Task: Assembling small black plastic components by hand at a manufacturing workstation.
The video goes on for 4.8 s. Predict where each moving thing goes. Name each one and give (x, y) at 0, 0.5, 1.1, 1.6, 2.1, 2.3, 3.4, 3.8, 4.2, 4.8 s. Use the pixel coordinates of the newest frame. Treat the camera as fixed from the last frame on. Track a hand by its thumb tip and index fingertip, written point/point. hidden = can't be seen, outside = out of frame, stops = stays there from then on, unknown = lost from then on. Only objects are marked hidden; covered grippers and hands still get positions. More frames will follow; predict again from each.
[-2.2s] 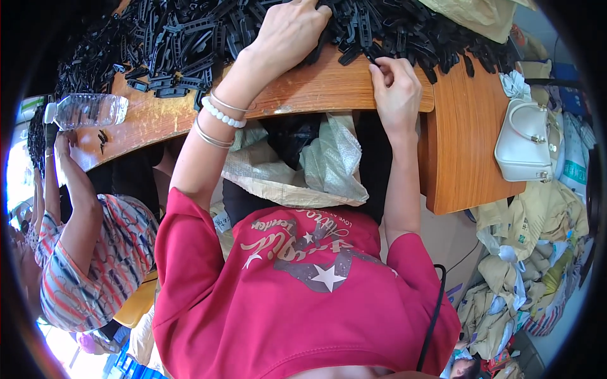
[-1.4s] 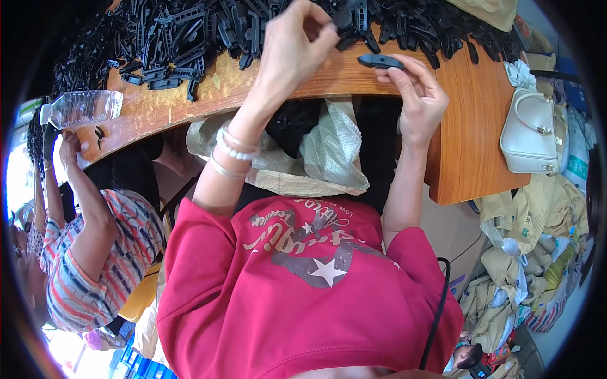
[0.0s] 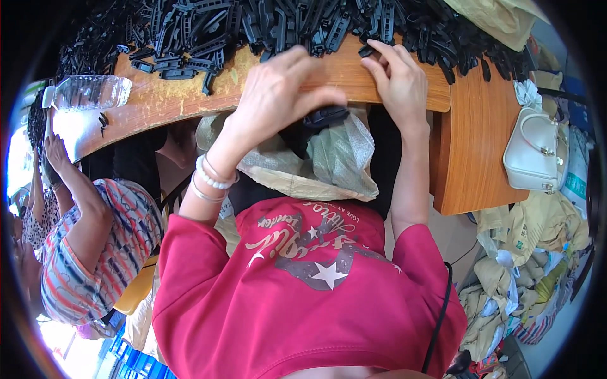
short black plastic clip piece: (368, 50) (378, 61) (364, 83) hidden hidden hidden hidden hidden hidden hidden
long black plastic clip piece: hidden (320, 18) (368, 73) hidden hidden hidden hidden hidden hidden hidden
short black plastic clip piece: hidden hidden hidden (390, 47) (381, 48) (377, 48) (366, 86) hidden hidden hidden
long black plastic clip piece: hidden hidden hidden hidden hidden (380, 29) (373, 75) hidden hidden hidden
short black plastic clip piece: hidden hidden hidden hidden hidden hidden hidden (384, 40) (381, 62) (388, 70)
left hand: (339, 95)/(320, 70) (333, 31)/(320, 18) (359, 92)/(363, 61) (358, 58)/(367, 46) (371, 40)/(375, 32) (356, 44)/(370, 32) (362, 99)/(364, 72) (360, 77)/(363, 58) outside (391, 50)/(385, 44)
right hand: (363, 63)/(371, 49) (380, 72)/(376, 56) (371, 85)/(380, 63) (398, 50)/(398, 43) (380, 61)/(374, 46) (375, 63)/(369, 49) (375, 90)/(387, 65) (389, 40)/(389, 36) (372, 60)/(384, 52) (399, 81)/(404, 66)

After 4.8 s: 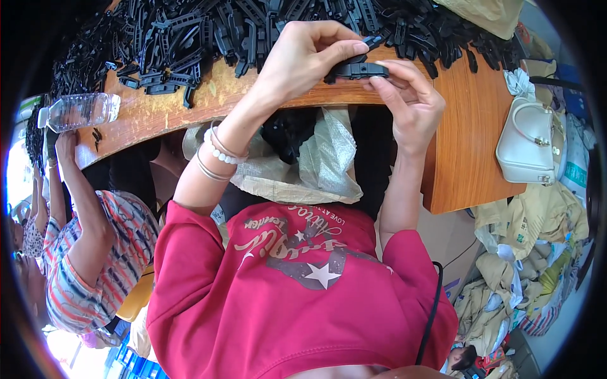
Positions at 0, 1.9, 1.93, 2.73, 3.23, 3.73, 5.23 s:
long black plastic clip piece: hidden hidden hidden (357, 50) (324, 61) (345, 70) hidden
short black plastic clip piece: hidden hidden hidden hidden (401, 46) (350, 86) hidden
left hand: (363, 49)/(358, 43) (352, 76)/(355, 55) (353, 84)/(358, 55) (354, 89)/(344, 56) (319, 51)/(319, 53) (329, 71)/(341, 68) outside
right hand: (374, 80)/(379, 64) (363, 82)/(368, 69) (362, 83)/(368, 71) (407, 22)/(404, 2) (405, 59)/(398, 39) (359, 87)/(365, 78) (390, 35)/(406, 28)

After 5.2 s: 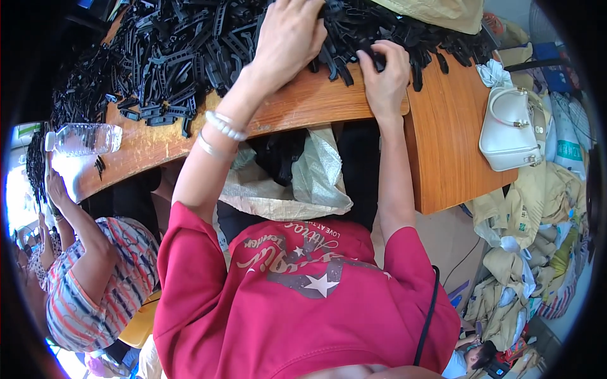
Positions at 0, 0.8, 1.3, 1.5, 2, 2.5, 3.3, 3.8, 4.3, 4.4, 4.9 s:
short black plastic clip piece: (377, 60) (325, 113) (320, 120) (321, 119) (323, 121) (310, 110) (288, 147) hidden hidden hidden hidden
long black plastic clip piece: hidden (328, 103) (322, 111) (323, 108) (325, 113) (306, 108) (282, 144) hidden hidden hidden hidden
short black plastic clip piece: hidden hidden hidden hidden hidden (348, 85) (337, 108) (324, 112) hidden hidden hidden
long black plastic clip piece: hidden hidden hidden hidden hidden hidden (317, 86) (328, 98) hidden hidden hidden
short black plastic clip piece: hidden hidden hidden hidden hidden hidden hidden hidden (364, 73) (361, 73) (355, 104)
left hand: (319, 17)/(324, 5) (324, 120)/(328, 94) (317, 129)/(322, 98) (314, 129)/(326, 97) (326, 133)/(327, 95) (337, 67)/(330, 78) (312, 88)/(318, 84) (320, 120)/(319, 95) (297, 114)/(288, 111) (274, 51)/(268, 46) (300, 71)/(307, 78)
right hand: (361, 52)/(374, 44) (331, 119)/(336, 97) (327, 124)/(333, 104) (326, 128)/(331, 102) (331, 127)/(339, 109) (347, 92)/(357, 82) (347, 111)/(339, 96) (332, 113)/(337, 89) (365, 75)/(372, 71) (361, 78)/(369, 71) (366, 97)/(361, 91)

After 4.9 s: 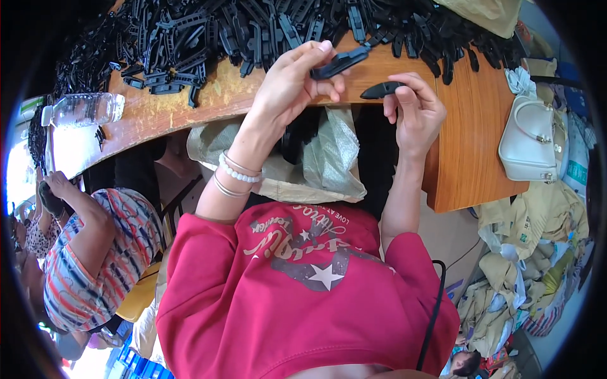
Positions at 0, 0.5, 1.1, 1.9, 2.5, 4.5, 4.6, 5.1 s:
short black plastic clip piece: (383, 90) (376, 84) (357, 68) (309, 80) (297, 137) hidden hidden hidden
long black plastic clip piece: (340, 63) (369, 72) (353, 63) (303, 76) (289, 137) hidden hidden hidden
short black plastic clip piece: hidden hidden hidden (399, 74) (351, 84) hidden hidden hidden
long black plastic clip piece: hidden hidden hidden (347, 35) (345, 67) hidden hidden hidden
long black plastic clip piece: hidden hidden hidden hidden hidden (337, 30) (322, 39) (314, 77)
left hand: (328, 47)/(335, 56) (369, 89)/(369, 74) (348, 45)/(353, 54) (346, 31)/(341, 31) (336, 78)/(340, 70) (332, 30)/(338, 24) (322, 34)/(332, 30) (308, 67)/(326, 80)
right hand: (396, 84)/(392, 77) (386, 81)/(388, 81) (385, 51)/(384, 46) (405, 66)/(397, 58) (360, 90)/(361, 81) (372, 60)/(378, 49) (372, 59)/(379, 46) (365, 66)/(370, 56)

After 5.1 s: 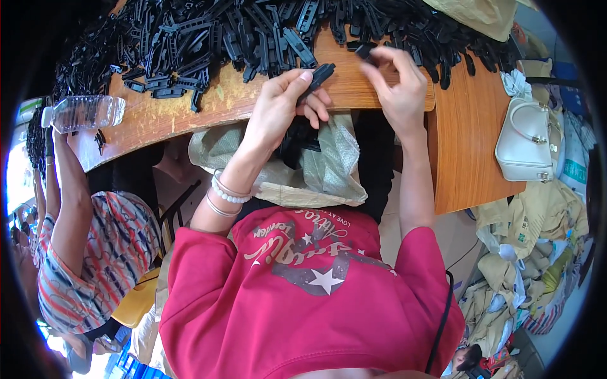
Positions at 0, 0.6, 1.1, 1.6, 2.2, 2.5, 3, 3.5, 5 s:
long black plastic clip piece: (316, 81) (338, 82) (349, 84) (305, 64) (299, 107) hidden hidden hidden hidden
short black plastic clip piece: (367, 55) (346, 95) (345, 94) (307, 67) (303, 111) hidden hidden hidden hidden
short black plastic clip piece: (357, 45) (357, 45) (357, 45) (354, 51) (360, 83) (351, 81) (347, 100) hidden hidden
long black plastic clip piece: hidden hidden hidden (339, 29) (350, 71) (350, 65) (352, 87) hidden hidden
left hand: (310, 71)/(327, 84) (345, 106)/(340, 80) (347, 107)/(343, 79) (345, 15)/(337, 17) (342, 55)/(350, 64) (343, 76)/(343, 70) (342, 108)/(342, 81) (311, 146)/(304, 123) (347, 64)/(349, 53)
right hand: (365, 70)/(370, 61) (361, 96)/(361, 81) (356, 96)/(361, 73) (361, 60)/(364, 53) (370, 86)/(362, 71) (360, 89)/(361, 79) (352, 105)/(367, 75) (372, 64)/(371, 63) (390, 81)/(376, 75)

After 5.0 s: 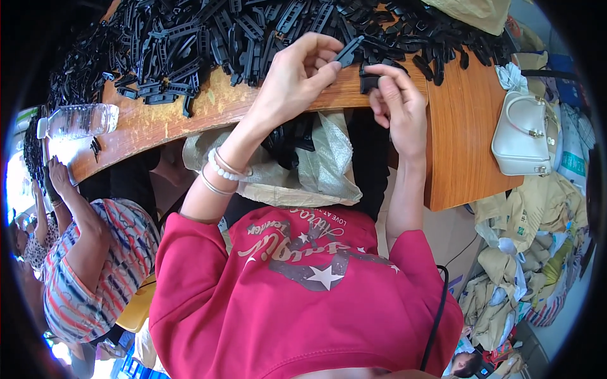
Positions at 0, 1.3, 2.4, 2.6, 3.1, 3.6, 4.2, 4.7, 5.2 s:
long black plastic clip piece: (347, 52) hidden (279, 148) (278, 152) hidden hidden hidden hidden hidden
short black plastic clip piece: (369, 81) hidden (283, 153) (283, 157) hidden hidden hidden hidden hidden
long black plastic clip piece: hidden (296, 70) (319, 94) (317, 102) (318, 88) (328, 103) hidden hidden hidden
short black plastic clip piece: hidden (316, 73) (335, 127) (328, 110) (328, 110) (324, 114) hidden hidden hidden
short black plastic clip piece: hidden hidden hidden hidden hidden (395, 73) (395, 66) (334, 84) (318, 98)
long black plastic clip piece: hidden hidden hidden hidden hidden hidden hidden (300, 39) (324, 82)
left hand: (337, 63)/(338, 52) (302, 57)/(279, 62) (304, 102)/(314, 94) (304, 95)/(322, 94) (307, 102)/(316, 94) (321, 128)/(315, 98) (277, 58)/(267, 51) (298, 57)/(294, 53) (320, 106)/(320, 77)
right hand: (381, 79)/(367, 72) (314, 78)/(319, 62) (347, 119)/(341, 107) (336, 115)/(338, 99) (338, 114)/(344, 101) (332, 119)/(340, 94) (401, 73)/(406, 64) (356, 87)/(355, 73) (335, 96)/(345, 70)

